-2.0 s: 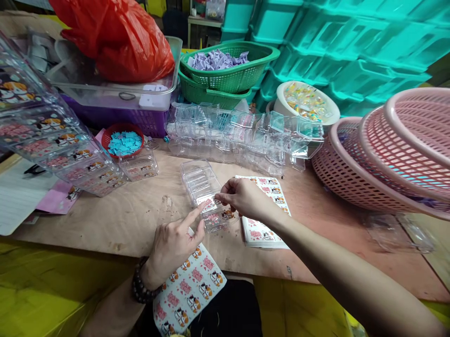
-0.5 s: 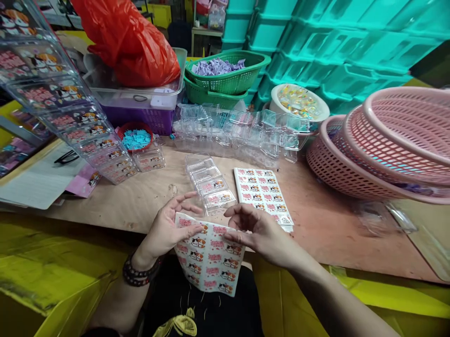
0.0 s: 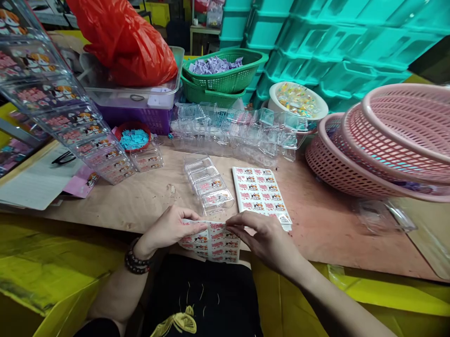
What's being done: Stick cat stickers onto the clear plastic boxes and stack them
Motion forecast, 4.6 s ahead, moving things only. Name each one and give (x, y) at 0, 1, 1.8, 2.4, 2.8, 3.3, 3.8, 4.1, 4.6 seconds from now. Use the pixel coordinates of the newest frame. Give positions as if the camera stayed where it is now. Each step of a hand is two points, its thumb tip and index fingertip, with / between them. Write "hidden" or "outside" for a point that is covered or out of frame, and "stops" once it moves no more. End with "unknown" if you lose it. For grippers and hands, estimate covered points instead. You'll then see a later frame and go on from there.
cat sticker sheet: (211, 242) (211, 228) (211, 223) (209, 225) (209, 224) (210, 223) (207, 213) (211, 219) (216, 227)
cat sticker: (222, 227) (207, 174) stops
left hand: (207, 225)/(203, 229) (203, 209)/(200, 212) (203, 207)/(202, 208) (201, 205)/(199, 207) (200, 203)/(200, 205) (201, 204)/(198, 208) (192, 198)/(191, 192) (203, 204)/(203, 199) (208, 207)/(207, 207)
right hand: (231, 223)/(225, 226) (204, 171)/(210, 172) (203, 171)/(207, 172) (206, 172)/(208, 165) (211, 171)/(216, 161) (215, 161)/(222, 162) (208, 206)/(215, 204) (207, 201)/(210, 208) (220, 203)/(211, 208)

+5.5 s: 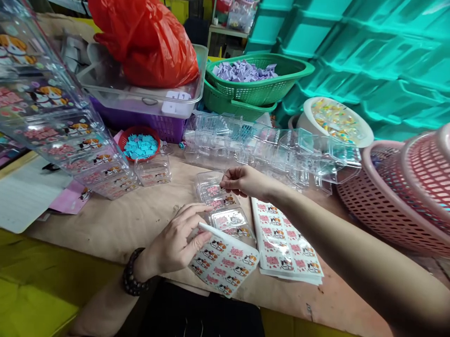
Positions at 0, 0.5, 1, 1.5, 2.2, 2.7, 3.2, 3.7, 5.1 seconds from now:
cat sticker sheet: (224, 261) (224, 258) (224, 257) (225, 256) (222, 255) (219, 262) (229, 287) (224, 316) (215, 236)
cat sticker: hidden hidden hidden hidden hidden hidden hidden (239, 278) (211, 174)
left hand: (206, 233)/(206, 236) (207, 231)/(206, 232) (210, 230)/(206, 232) (212, 229)/(217, 211) (208, 227)/(214, 205) (220, 265)/(208, 220) (223, 270)/(224, 243) (221, 278)/(211, 267) (201, 211)/(198, 215)
right hand: (218, 186)/(226, 187) (217, 186)/(223, 187) (218, 187)/(223, 188) (219, 186)/(223, 190) (230, 178)/(240, 182) (236, 262)/(234, 250) (245, 277)/(252, 276) (257, 291)/(241, 293) (208, 170)/(218, 174)

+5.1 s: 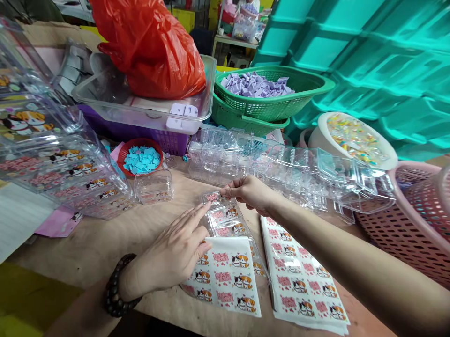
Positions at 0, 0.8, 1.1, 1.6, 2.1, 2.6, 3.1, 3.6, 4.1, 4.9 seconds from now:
cat sticker sheet: (221, 276) (224, 277) (224, 278) (222, 274) (220, 269) (343, 295) (333, 291) stops
left hand: (206, 243)/(202, 246) (208, 241)/(205, 243) (209, 241)/(205, 243) (208, 238)/(205, 241) (209, 238)/(201, 241) (210, 214)/(211, 197) (214, 198)/(213, 185) (217, 199)/(217, 188) (220, 203)/(216, 187) (221, 204)/(201, 181)
right hand: (214, 191)/(225, 196) (213, 193)/(225, 196) (217, 194)/(225, 196) (217, 197)/(224, 196) (240, 200)/(236, 197) (344, 268)/(356, 276) (213, 255)/(235, 214) (217, 254)/(230, 222) (216, 251)/(240, 217) (222, 278)/(274, 256)

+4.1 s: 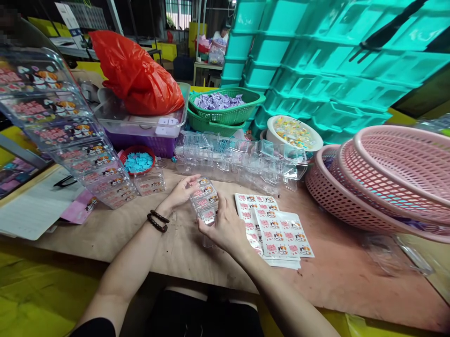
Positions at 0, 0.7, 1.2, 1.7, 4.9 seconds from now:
short stack of clear plastic boxes: (206, 205) (208, 210) (210, 210) (211, 209) (214, 214)
left hand: (201, 185)/(199, 176) (202, 187)/(188, 175) (203, 187)/(192, 178) (201, 184)/(193, 179) (208, 243)/(195, 197)
right hand: (200, 217)/(216, 192) (206, 237)/(239, 213) (208, 240)/(236, 219) (205, 238)/(234, 211) (221, 242)/(217, 201)

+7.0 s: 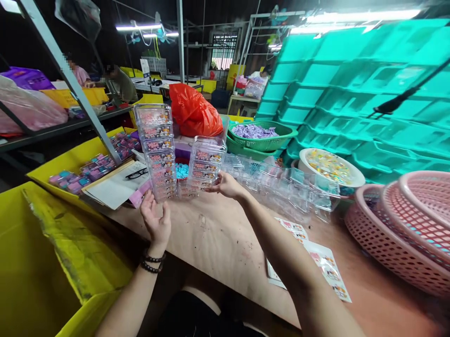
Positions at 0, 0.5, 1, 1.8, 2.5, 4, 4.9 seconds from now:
short stack of clear plastic boxes: (206, 164) (191, 161) (190, 162) (190, 165) stops
clear plastic box: hidden hidden hidden hidden hidden (305, 197) (293, 234)
right hand: (204, 192)/(208, 179) (194, 184)/(194, 173) (199, 186)/(195, 170) (319, 183)/(322, 195) (343, 201)/(345, 212) (308, 202)/(321, 184) unknown

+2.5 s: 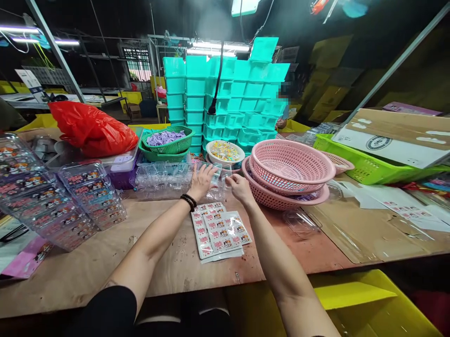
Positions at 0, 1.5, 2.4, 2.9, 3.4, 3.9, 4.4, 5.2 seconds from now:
clear plastic box: hidden (208, 181) (202, 213) (186, 221) (169, 221) (167, 223) (166, 224) (166, 227)
left hand: (215, 187)/(219, 170) (192, 204)/(197, 196) (199, 237)/(193, 214) (186, 238)/(183, 214) (169, 238)/(165, 207) (165, 240)/(162, 210) (165, 239)/(162, 212) (176, 203)/(172, 174)
right hand: (224, 175)/(228, 182) (209, 183)/(216, 167) unknown

